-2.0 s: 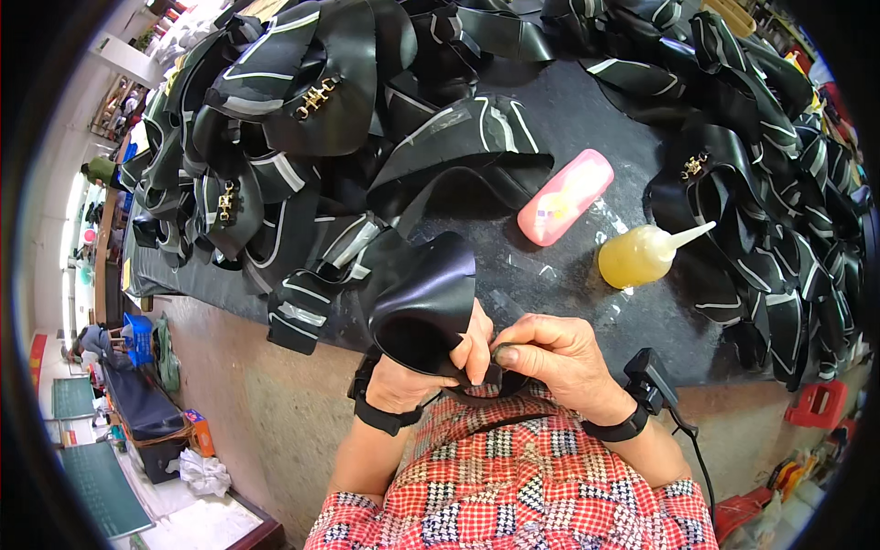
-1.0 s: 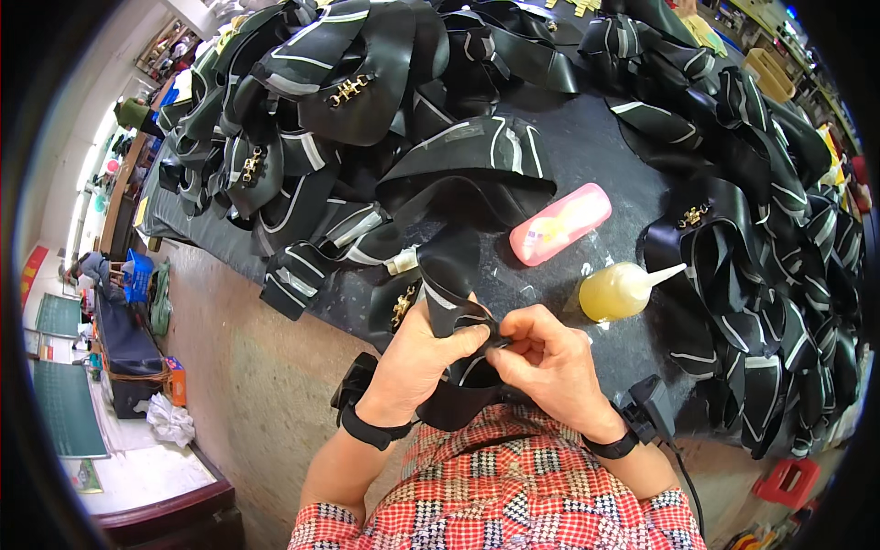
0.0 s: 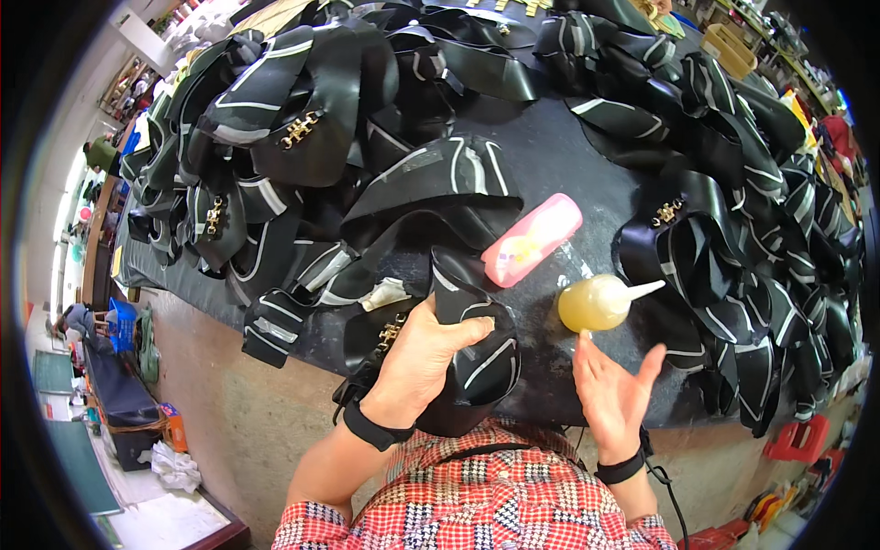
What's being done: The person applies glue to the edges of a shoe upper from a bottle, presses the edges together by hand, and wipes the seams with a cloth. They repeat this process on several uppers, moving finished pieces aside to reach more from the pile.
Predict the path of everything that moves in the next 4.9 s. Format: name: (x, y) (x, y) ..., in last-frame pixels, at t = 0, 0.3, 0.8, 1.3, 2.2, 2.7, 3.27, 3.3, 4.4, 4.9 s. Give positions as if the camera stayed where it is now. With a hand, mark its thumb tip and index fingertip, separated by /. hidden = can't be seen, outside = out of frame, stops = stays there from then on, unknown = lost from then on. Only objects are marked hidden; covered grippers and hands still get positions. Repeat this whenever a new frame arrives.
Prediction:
black leather shoe upper with gold buckle: (457, 337) (458, 335) (414, 333) (445, 301) (441, 298) (435, 294) (443, 299) stops
yellow glue squeeze bottle: (595, 302) (593, 295) (647, 267) (665, 252) (636, 242) (649, 232) (651, 244) (651, 244) (643, 231) (629, 228)
left hand: (487, 321)/(485, 303) (494, 319)/(487, 305) (456, 327)/(445, 306) (475, 334)/(461, 313) (478, 317)/(469, 293) (475, 314)/(464, 291) (483, 327)/(470, 299) stops
right hand: (668, 347)/(586, 334) (625, 295)/(579, 284) (682, 298)/(641, 231) (669, 280)/(659, 229) (640, 265)/(637, 228) (654, 256)/(652, 220) (659, 263)/(653, 228) (659, 264)/(652, 228) (654, 246)/(637, 214) (640, 240)/(623, 212)

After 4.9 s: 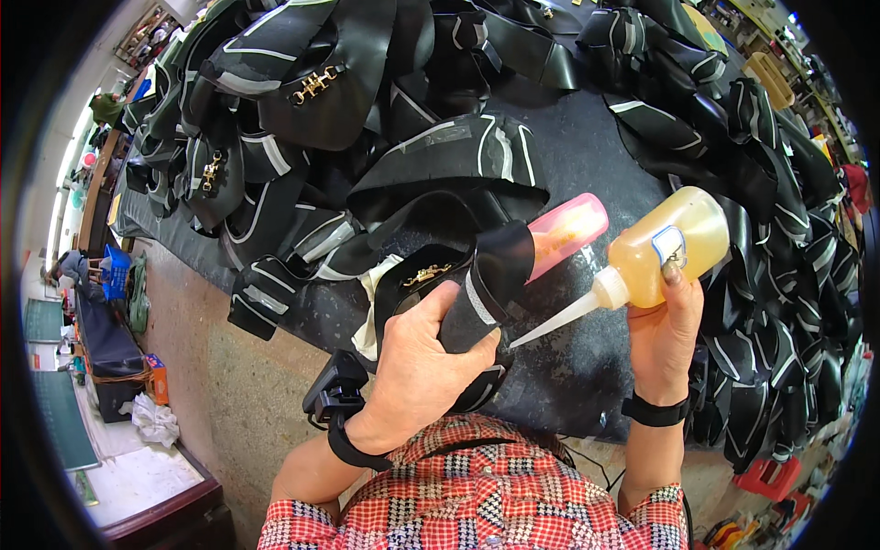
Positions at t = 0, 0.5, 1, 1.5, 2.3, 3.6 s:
black leather shoe upper with gold buckle: (461, 291) (454, 299) (437, 303) (457, 318) (343, 287) (329, 297)
yellow glue squeeze bottle: (664, 250) (631, 274) (706, 292) (650, 297) (587, 314) (590, 294)
left hand: (495, 336)/(488, 301) (484, 350)/(478, 312) (467, 347)/(456, 310) (475, 375)/(475, 337) (335, 351)/(357, 347) (354, 348)/(382, 339)
right hand: (675, 268)/(657, 230) (653, 281)/(624, 257) (744, 319)/(690, 263) (659, 312)/(636, 278) (624, 317)/(575, 297) (376, 524)/(415, 359)

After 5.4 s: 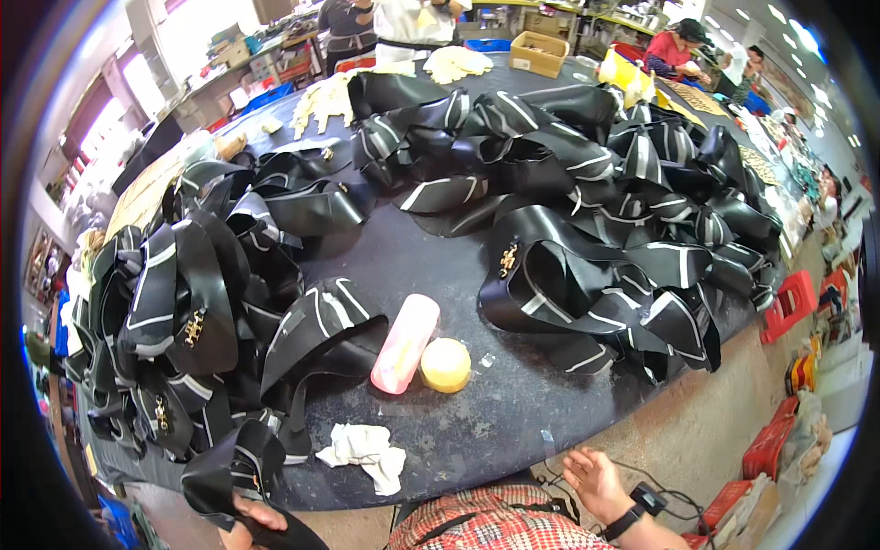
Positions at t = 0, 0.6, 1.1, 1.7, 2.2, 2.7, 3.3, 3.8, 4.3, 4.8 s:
black leather shoe upper with gold buckle: (236, 481) (236, 426) (337, 498) (309, 463) (170, 184) (571, 260) (555, 243) (564, 232) (488, 127) (555, 277)
left hand: (238, 519)/(247, 503) (242, 470)/(262, 463) (303, 506)/(363, 498) (200, 461)/(210, 446) (135, 192)/(171, 119) (592, 257)/(585, 249) (597, 282)/(582, 276) (594, 287)/(588, 283) (503, 107)/(510, 103) (582, 246)/(566, 229)
right hand: (590, 454)/(582, 450) (530, 504)/(523, 477) (339, 467)/(314, 426) (327, 446)/(333, 447) (485, 529)/(472, 516) (561, 484)/(541, 475) (539, 490)/(524, 484) (553, 475)/(540, 469) (568, 463)/(553, 458) (565, 460)/(550, 458)

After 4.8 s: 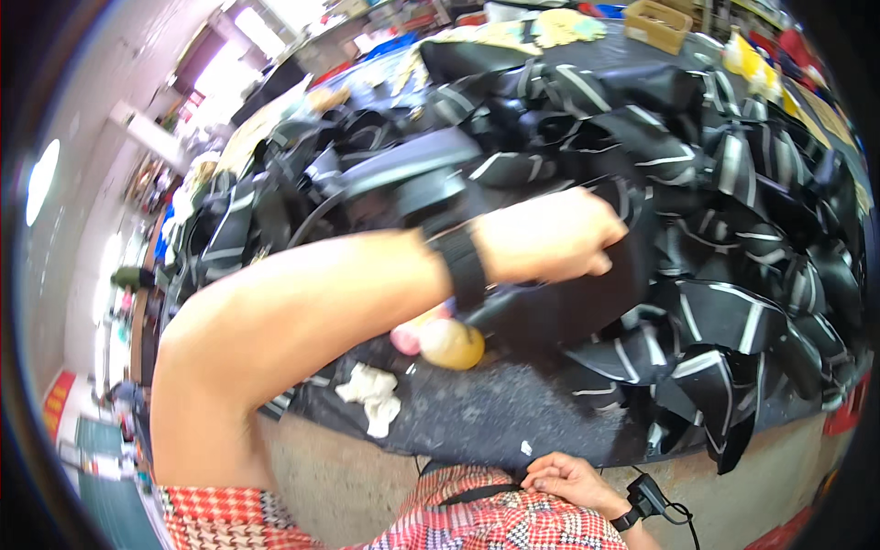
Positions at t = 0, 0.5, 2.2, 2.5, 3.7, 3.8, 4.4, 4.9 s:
black leather shoe upper with gold buckle: (577, 296) (561, 277) stops
yellow glue squeeze bottle: (451, 344) (451, 344) (454, 372) (459, 370) (419, 375) stops
white wiping cloth: (370, 396) (370, 396) (410, 329) (452, 493) (372, 399) stops
black shoe upper with white tape strips: (365, 291) (365, 291) (365, 291) (365, 291) (368, 296) (355, 296) (316, 354) (327, 366)
pile of black shoe uppers: (254, 213) (254, 213) (254, 213) (254, 213) (275, 244) (269, 246) (251, 271) (251, 271)
left hand: (607, 270)/(593, 245) (251, 303)/(255, 317) (476, 379)/(472, 343) (487, 398)/(481, 333) (273, 322)/(272, 314) (271, 319)/(269, 312) (287, 383)/(293, 361) (314, 401)/(318, 393)
right hand: (539, 481)/(529, 472) (516, 491)/(521, 486) (410, 343)/(441, 335) (453, 490)/(470, 490) (402, 289)/(394, 264) (392, 290)/(383, 269) (315, 395)/(295, 388) (319, 394)/(326, 390)

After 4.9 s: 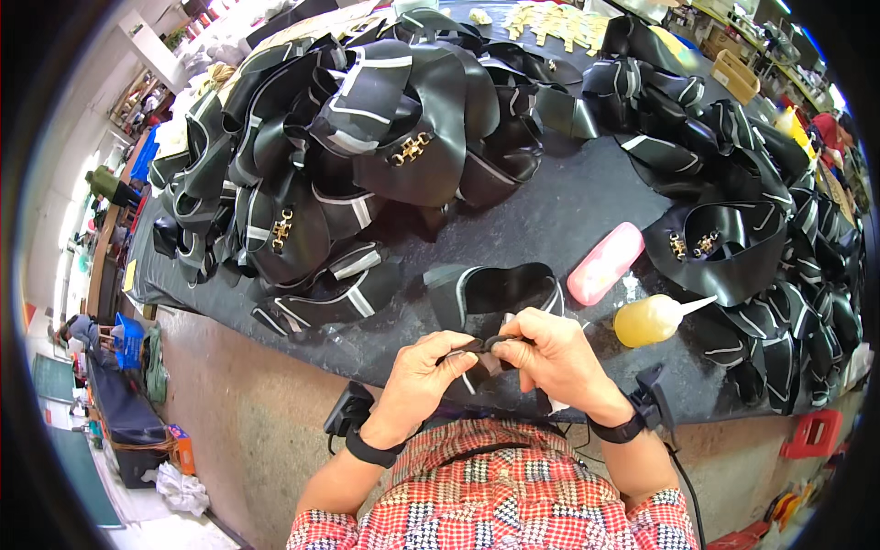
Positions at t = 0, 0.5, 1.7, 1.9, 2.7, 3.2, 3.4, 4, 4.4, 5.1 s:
yellow glue squeeze bottle: (649, 320) (649, 320) (649, 320) (649, 320) (649, 320) (649, 320) (648, 313) (674, 273) (628, 291) (626, 284)
black shoe upper with white tape strips: (492, 309) (471, 309) (414, 317) (397, 326) (370, 304) (390, 316) (383, 322) (379, 319) (388, 305) (391, 302)
left hand: (474, 360)/(475, 348) (470, 379)/(471, 366) (413, 353)/(435, 345) (418, 359)/(428, 346) (384, 332)/(387, 315) (429, 334)/(424, 315) (424, 338)/(420, 316) (415, 338)/(412, 316) (423, 327)/(417, 296) (429, 323)/(425, 293)
right hand: (500, 349)/(505, 344) (488, 370)/(489, 374) (491, 306)/(488, 255) (480, 378)/(490, 328) (607, 417)/(597, 407) (680, 342)/(642, 315) (668, 320)/(642, 301) (701, 318)/(681, 250) (633, 342)/(674, 276) (635, 334)/(670, 274)

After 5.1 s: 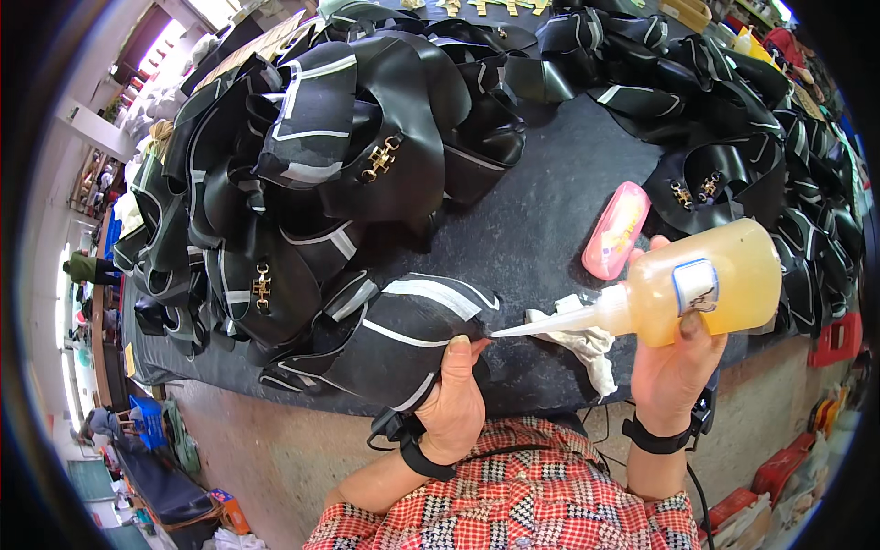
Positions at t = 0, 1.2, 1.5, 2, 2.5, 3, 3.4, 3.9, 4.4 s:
yellow glue squeeze bottle: (698, 283) (691, 256) (698, 251) (698, 247) (686, 242) (672, 238) (664, 239) (667, 238) (768, 259)
black shoe upper with white tape strips: (413, 340) (426, 327) (427, 327) (432, 324) (438, 320) (432, 323) (435, 321) (435, 321) (422, 297)
left hand: (461, 352)/(448, 320) (474, 337)/(468, 308) (476, 338)/(471, 309) (470, 336)/(475, 310) (472, 326)/(480, 311) (475, 332)/(478, 312) (474, 331)/(481, 313) (479, 332)/(482, 310) (450, 303)/(455, 288)
right hand: (690, 316)/(703, 239) (689, 293)/(696, 225) (700, 281)/(703, 218) (703, 273)/(701, 219) (697, 265)/(680, 220) (688, 253)/(672, 219) (682, 254)/(662, 222) (680, 254)/(658, 223) (775, 291)/(742, 252)

